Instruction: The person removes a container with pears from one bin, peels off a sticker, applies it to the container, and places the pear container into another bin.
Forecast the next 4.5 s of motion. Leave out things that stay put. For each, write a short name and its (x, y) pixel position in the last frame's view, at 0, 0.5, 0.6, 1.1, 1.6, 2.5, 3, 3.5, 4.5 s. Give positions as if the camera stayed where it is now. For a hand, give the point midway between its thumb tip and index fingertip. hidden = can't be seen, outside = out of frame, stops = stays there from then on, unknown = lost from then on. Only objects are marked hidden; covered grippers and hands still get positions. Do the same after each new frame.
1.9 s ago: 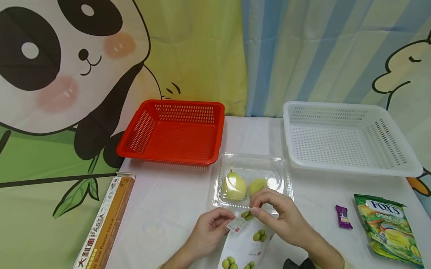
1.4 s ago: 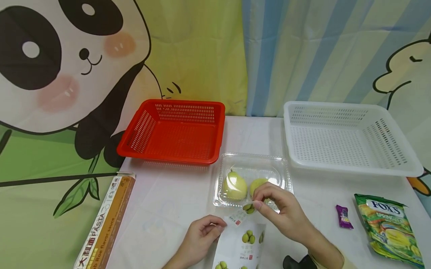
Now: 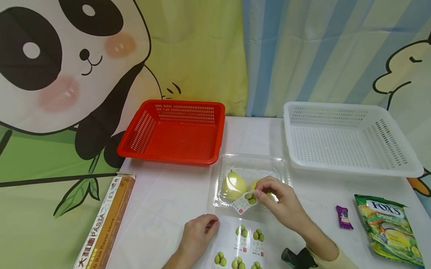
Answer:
pear label sticker: (244, 203) (244, 203) (244, 203) (248, 203) (252, 193) (258, 179) (259, 176) (258, 178) (255, 177)
left hand: (217, 224) (226, 209) (229, 206) (238, 206) (242, 199) (250, 187) (252, 185) (252, 187) (248, 186)
right hand: (255, 195) (255, 195) (255, 196) (255, 195) (258, 183) (266, 169) (265, 167) (263, 170) (259, 168)

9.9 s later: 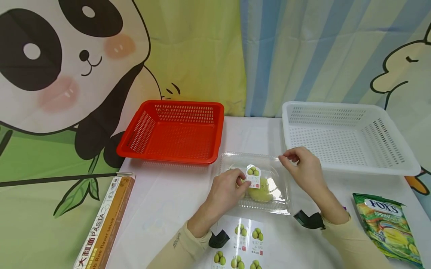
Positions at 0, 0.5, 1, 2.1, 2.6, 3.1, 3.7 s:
left hand: (246, 183) (232, 178) (220, 174) (214, 173) (217, 173) (220, 175) (221, 175)
right hand: (282, 158) (310, 154) (358, 148) unknown

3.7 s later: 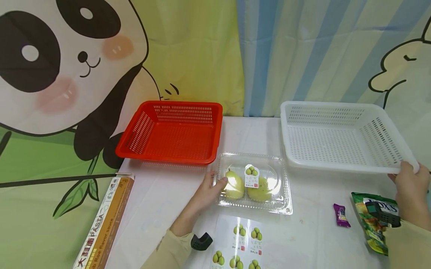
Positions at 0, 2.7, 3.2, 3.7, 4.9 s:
pear label sticker: (251, 176) (295, 133) (319, 116) (345, 116) (342, 134)
clear plastic container with two pears: (253, 183) (297, 145) (319, 128) (345, 128) (342, 143)
left hand: (220, 175) (253, 134) (279, 122) (304, 121) (304, 134)

